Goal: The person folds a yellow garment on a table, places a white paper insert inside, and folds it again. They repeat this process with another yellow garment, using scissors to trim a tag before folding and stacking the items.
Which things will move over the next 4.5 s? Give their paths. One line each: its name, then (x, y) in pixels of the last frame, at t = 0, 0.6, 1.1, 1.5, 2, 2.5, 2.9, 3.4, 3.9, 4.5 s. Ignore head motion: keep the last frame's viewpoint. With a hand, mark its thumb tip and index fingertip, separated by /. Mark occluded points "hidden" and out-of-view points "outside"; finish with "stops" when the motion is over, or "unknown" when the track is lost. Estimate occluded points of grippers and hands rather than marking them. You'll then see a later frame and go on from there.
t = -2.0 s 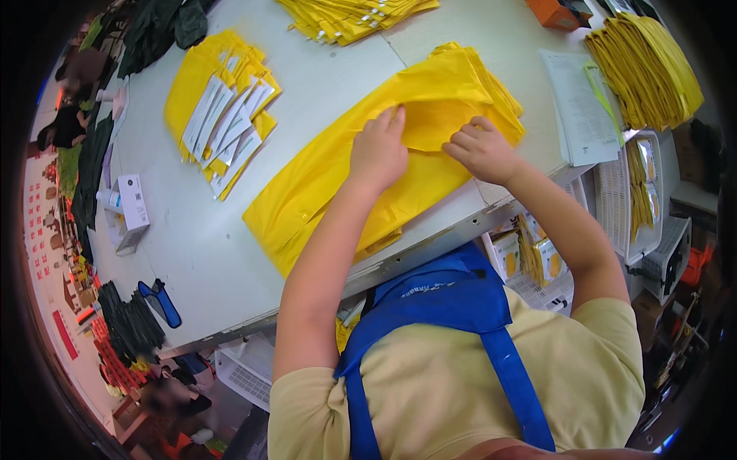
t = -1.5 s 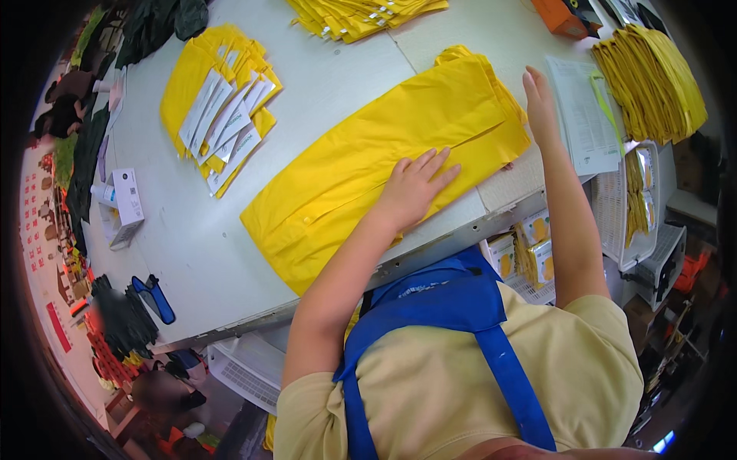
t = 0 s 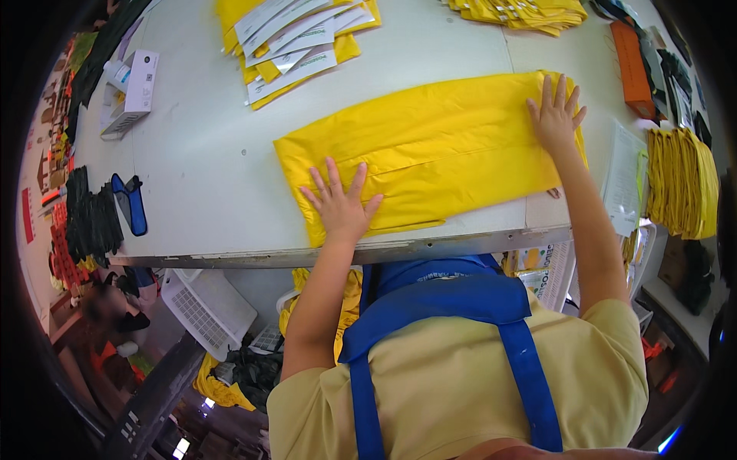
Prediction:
yellow garment: (432, 155) (430, 159) (539, 126) (514, 130) (513, 129) (424, 122) (393, 144) (409, 154) (403, 158) (402, 167)
right hand: (530, 100)/(545, 77) (433, 148)/(447, 116) (461, 138)/(451, 117) (459, 135)/(457, 110) (574, 143)/(584, 135) (480, 148)/(483, 146) unknown

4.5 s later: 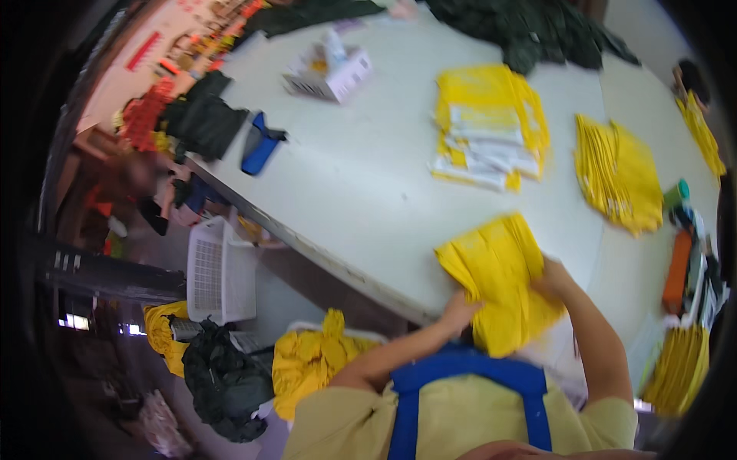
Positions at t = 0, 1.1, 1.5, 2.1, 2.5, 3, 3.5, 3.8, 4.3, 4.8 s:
yellow garment: (501, 282) (566, 258) (564, 278) (577, 252) (509, 247) (504, 263) (470, 311) (490, 285) (488, 320) (494, 314)
yellow pouch with white label: (478, 103) (478, 103) (478, 99) (457, 127) (421, 225) (427, 247) (431, 228) (437, 225) (428, 233) (444, 218)
left hand: (483, 303)/(483, 284) (528, 325)/(524, 277) (467, 154)/(451, 135) (429, 157)/(426, 150) (417, 285)/(404, 275) (429, 295)/(427, 282) (425, 270)/(439, 252) (430, 277)/(447, 258) (478, 263)/(479, 249) (491, 259)/(492, 251)
right hand: (530, 280)/(532, 252) (568, 272)/(546, 258) (574, 293)/(557, 281) (581, 266)/(578, 250) (518, 263)/(517, 236) (512, 279)/(516, 255) (503, 324)/(489, 299) (513, 298)/(517, 262) (488, 304)/(492, 262) (493, 291)/(492, 267)

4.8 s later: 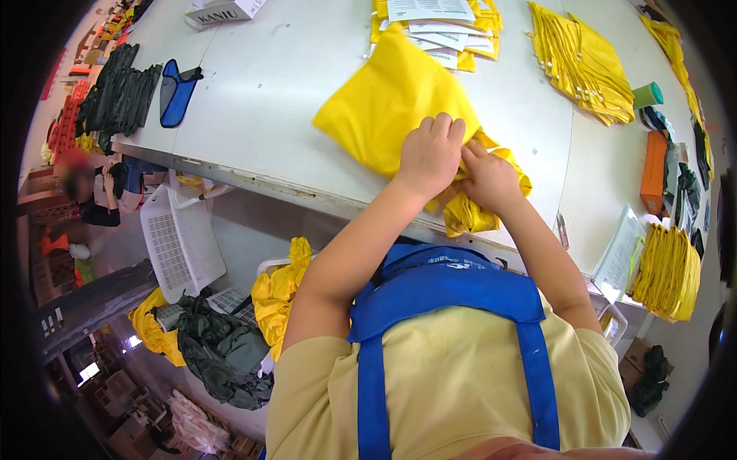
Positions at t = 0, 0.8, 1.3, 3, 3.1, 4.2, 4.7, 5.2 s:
yellow garment: (470, 207) (487, 187) (469, 189) (458, 204) (455, 202) (418, 161) (426, 191) (453, 195)
yellow pouch with white label: (391, 106) (387, 126) (474, 96) (460, 127) (458, 125) (476, 117) (466, 194) (468, 196)
left hand: (456, 144)/(456, 135) (474, 149)/(473, 146) (424, 193)/(406, 149) (438, 195)/(447, 168) (436, 190)/(445, 166) (403, 168)/(386, 150) (414, 162)/(417, 164) (438, 176)/(435, 168)
right hand: (464, 181)/(458, 154) (448, 185)/(449, 178) (479, 161)/(482, 135) (440, 154)/(446, 122) (436, 150)/(442, 118) (437, 177)/(452, 168) (440, 158)/(442, 124) (468, 170)/(462, 142)

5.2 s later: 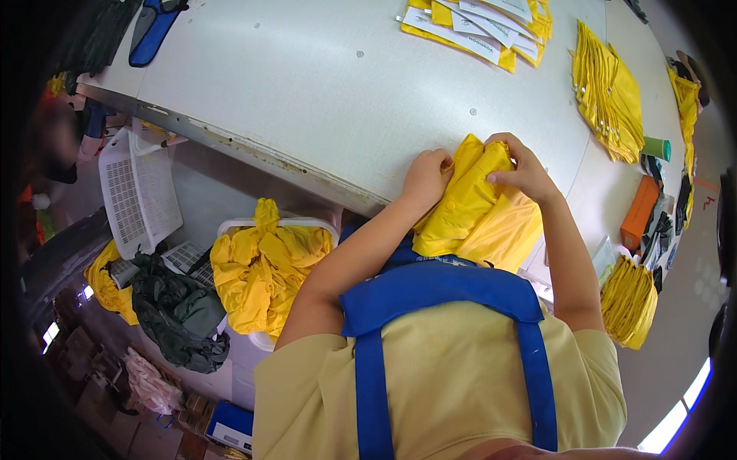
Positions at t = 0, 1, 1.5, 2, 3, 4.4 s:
yellow garment: (463, 198) (479, 209) (472, 209) (468, 200) (462, 199) (483, 157)
yellow pouch with white label: (504, 228) (513, 240) (515, 242) (513, 235) (508, 229) (525, 199)
left hand: (448, 172)/(447, 162) (460, 188)/(464, 177) (472, 175)/(473, 173) (467, 192)/(468, 183) (474, 151)/(473, 145) (450, 184)/(447, 169)
right hand: (490, 181)/(488, 146) (505, 211)/(506, 177) (501, 207)/(503, 175) (500, 197)/(502, 170) (488, 177)/(482, 159) (464, 204)/(463, 178)

